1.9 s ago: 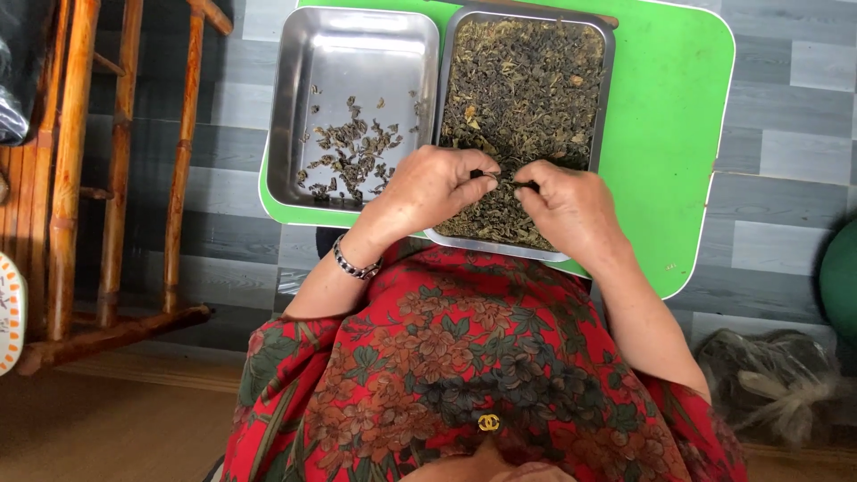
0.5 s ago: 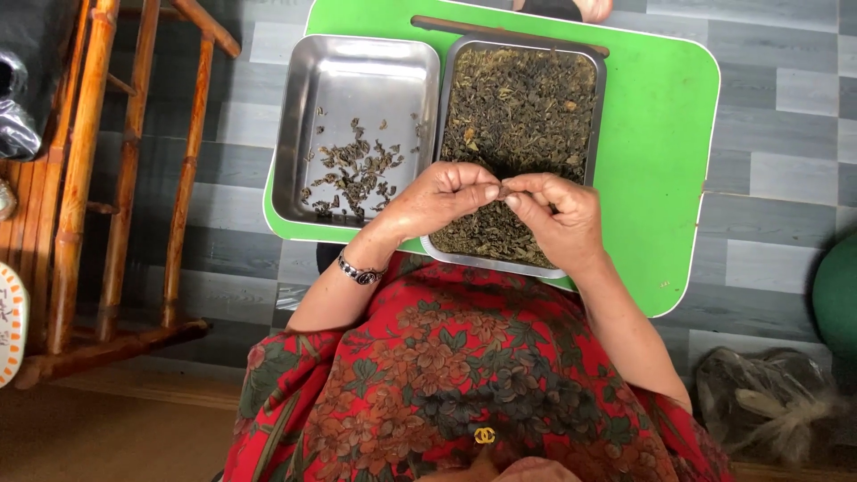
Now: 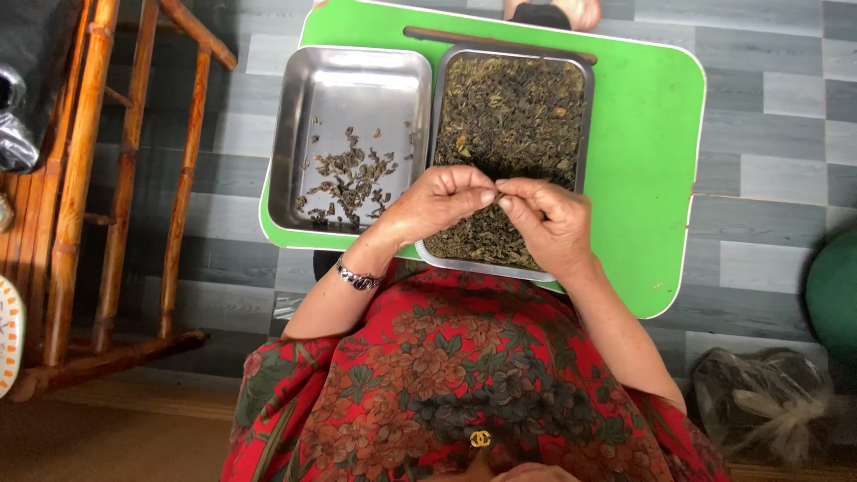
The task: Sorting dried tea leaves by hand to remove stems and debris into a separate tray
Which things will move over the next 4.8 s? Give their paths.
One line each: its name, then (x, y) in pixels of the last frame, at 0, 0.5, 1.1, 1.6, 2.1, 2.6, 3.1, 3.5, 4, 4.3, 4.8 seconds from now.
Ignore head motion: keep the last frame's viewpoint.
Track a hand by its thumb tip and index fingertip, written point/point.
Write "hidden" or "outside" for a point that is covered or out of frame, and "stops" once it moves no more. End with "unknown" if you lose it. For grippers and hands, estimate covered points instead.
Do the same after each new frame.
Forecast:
left hand: (490, 195)/(499, 198) (490, 202)/(495, 204) (453, 170)/(455, 170) (434, 166)/(439, 160) (421, 149)/(440, 143) (470, 185)/(478, 177) (480, 177)/(478, 176) (473, 155)/(479, 177) (333, 105)/(340, 122) (334, 113)/(342, 126) (464, 156)/(467, 179)
right hand: (501, 195)/(498, 183) (502, 212)/(502, 202) (489, 216)/(471, 202) (495, 190)/(482, 195) (484, 198)/(472, 193) (563, 173)/(552, 161) (598, 151)/(573, 141) (581, 139)/(549, 140) (455, 59)/(414, 91) (437, 37)/(344, 42) (545, 139)/(545, 135)

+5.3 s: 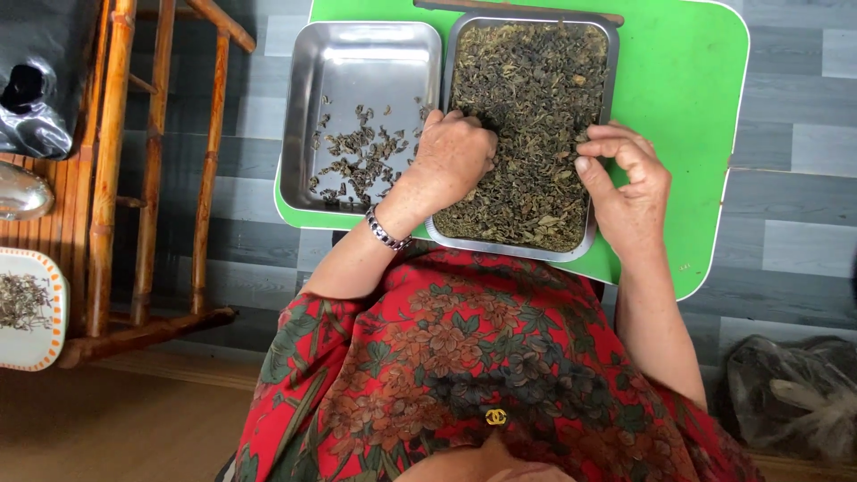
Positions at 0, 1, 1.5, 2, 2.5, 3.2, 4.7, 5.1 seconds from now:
left hand: (487, 170)/(485, 163) (498, 193)/(499, 181) (513, 208)/(518, 175) (513, 199)/(515, 179) (508, 194)/(509, 180) (507, 171)/(501, 170) (488, 143)/(515, 127) (438, 124)/(452, 106)
right hand: (581, 154)/(581, 150) (559, 187)/(552, 184) (527, 206)/(540, 187) (529, 197)/(537, 189) (534, 186)/(535, 185) (583, 163)/(575, 164) (566, 165)/(541, 171) (553, 175)/(543, 168)

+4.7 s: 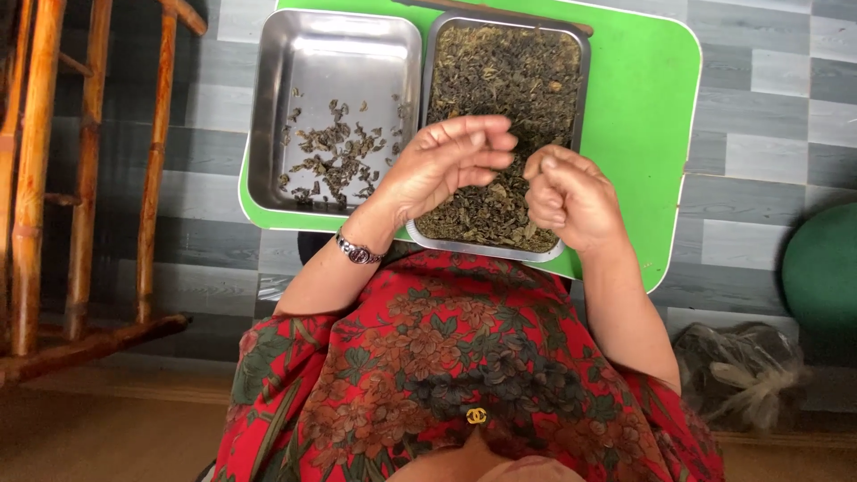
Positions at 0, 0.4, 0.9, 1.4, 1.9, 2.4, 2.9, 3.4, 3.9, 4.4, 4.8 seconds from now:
left hand: (480, 137)/(506, 123) (431, 116)/(445, 98) (445, 133)/(461, 123) (481, 194)/(479, 181) (477, 162)/(474, 160) (475, 147)/(475, 160) (468, 157)/(470, 158) (456, 148)/(462, 150) (469, 164)/(470, 155) (471, 196)/(471, 192) (502, 175)/(500, 169)
right hand: (552, 161)/(527, 167) (542, 171)/(533, 163) (483, 179)/(470, 178) (515, 179)/(504, 173) (532, 164)/(521, 161) (479, 191)/(473, 190) (502, 195)/(495, 190) (467, 206)/(465, 199) (513, 167)/(513, 166) (539, 156)/(529, 151) (566, 146)/(553, 145)

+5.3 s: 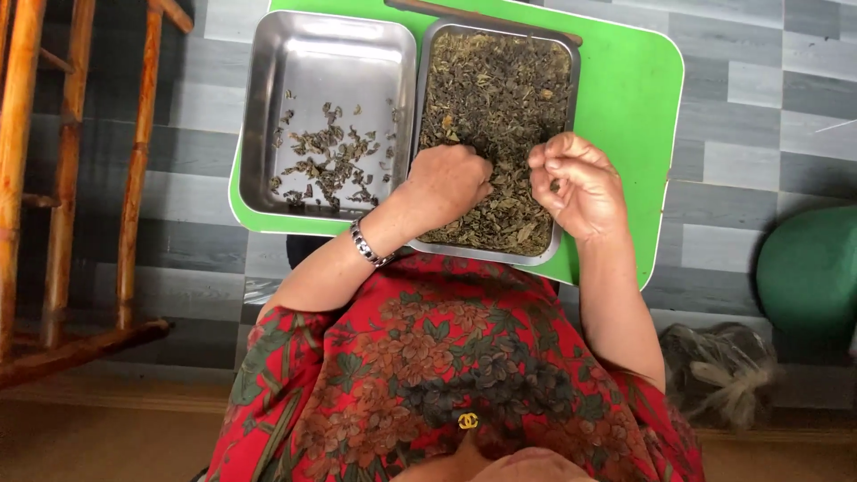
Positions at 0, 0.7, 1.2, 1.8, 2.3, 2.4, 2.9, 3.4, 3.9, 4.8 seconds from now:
left hand: (483, 188)/(479, 186) (480, 187)/(451, 181) (487, 190)/(462, 185) (475, 188)/(467, 194) (521, 196)/(533, 172) (521, 198)/(529, 177) (513, 185)/(514, 186) (501, 184)/(498, 175) (415, 118)/(430, 106) (483, 169)/(484, 150)
right hand: (552, 161)/(549, 156) (502, 210)/(509, 169) (497, 198)/(490, 182) (511, 201)/(513, 186) (510, 182)/(511, 197) (511, 182)/(507, 191) (516, 183)/(510, 184) (527, 185)/(514, 176) (532, 93)/(499, 109) (542, 188)/(532, 188)

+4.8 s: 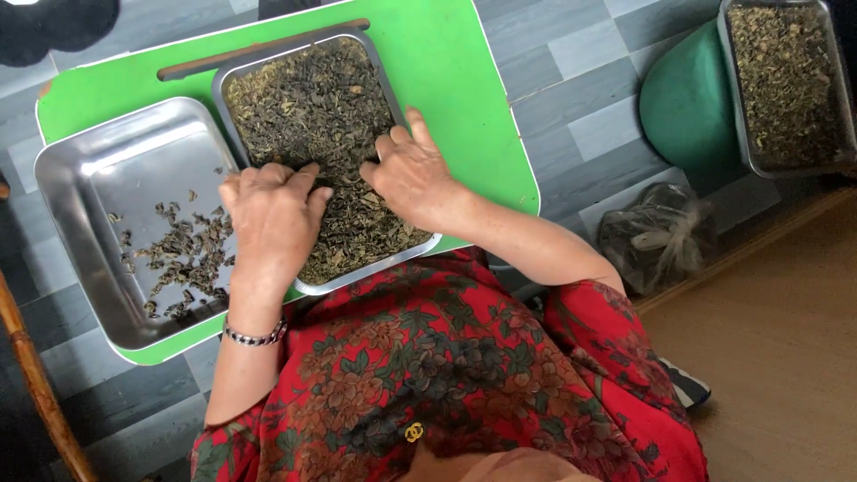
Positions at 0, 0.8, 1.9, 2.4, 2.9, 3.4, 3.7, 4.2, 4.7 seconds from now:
left hand: (326, 190)/(315, 173) (332, 205)/(326, 200) (299, 190)/(309, 190) (297, 184)/(305, 192) (305, 192)/(308, 198) (312, 205)/(307, 202) (315, 206)/(316, 204) (325, 204)/(317, 221) (259, 187)/(263, 204)
right hand: (393, 176)/(386, 181) (369, 169)/(357, 159) (365, 158)/(343, 157) (359, 151)/(342, 147) (340, 169)/(341, 147) (347, 161)/(341, 157) (356, 164)/(353, 165) (238, 205)/(241, 207) (158, 258)/(137, 259)

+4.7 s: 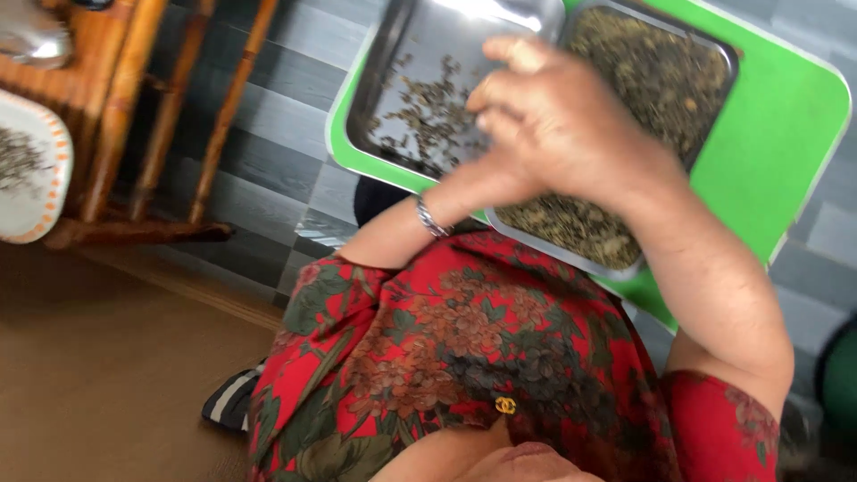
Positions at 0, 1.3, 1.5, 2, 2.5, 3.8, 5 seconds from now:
left hand: (560, 126)/(550, 141) (573, 167)/(568, 168) (588, 158)/(585, 163) (590, 134)/(612, 132) (581, 99)/(610, 84) (582, 213)/(594, 208) (604, 157)/(612, 161)
right hand: (490, 121)/(474, 108) (565, 224)/(565, 209) (590, 206)/(595, 197) (649, 187)/(650, 169) (557, 208)/(567, 185) (671, 199)/(661, 192) (663, 213)/(667, 205)

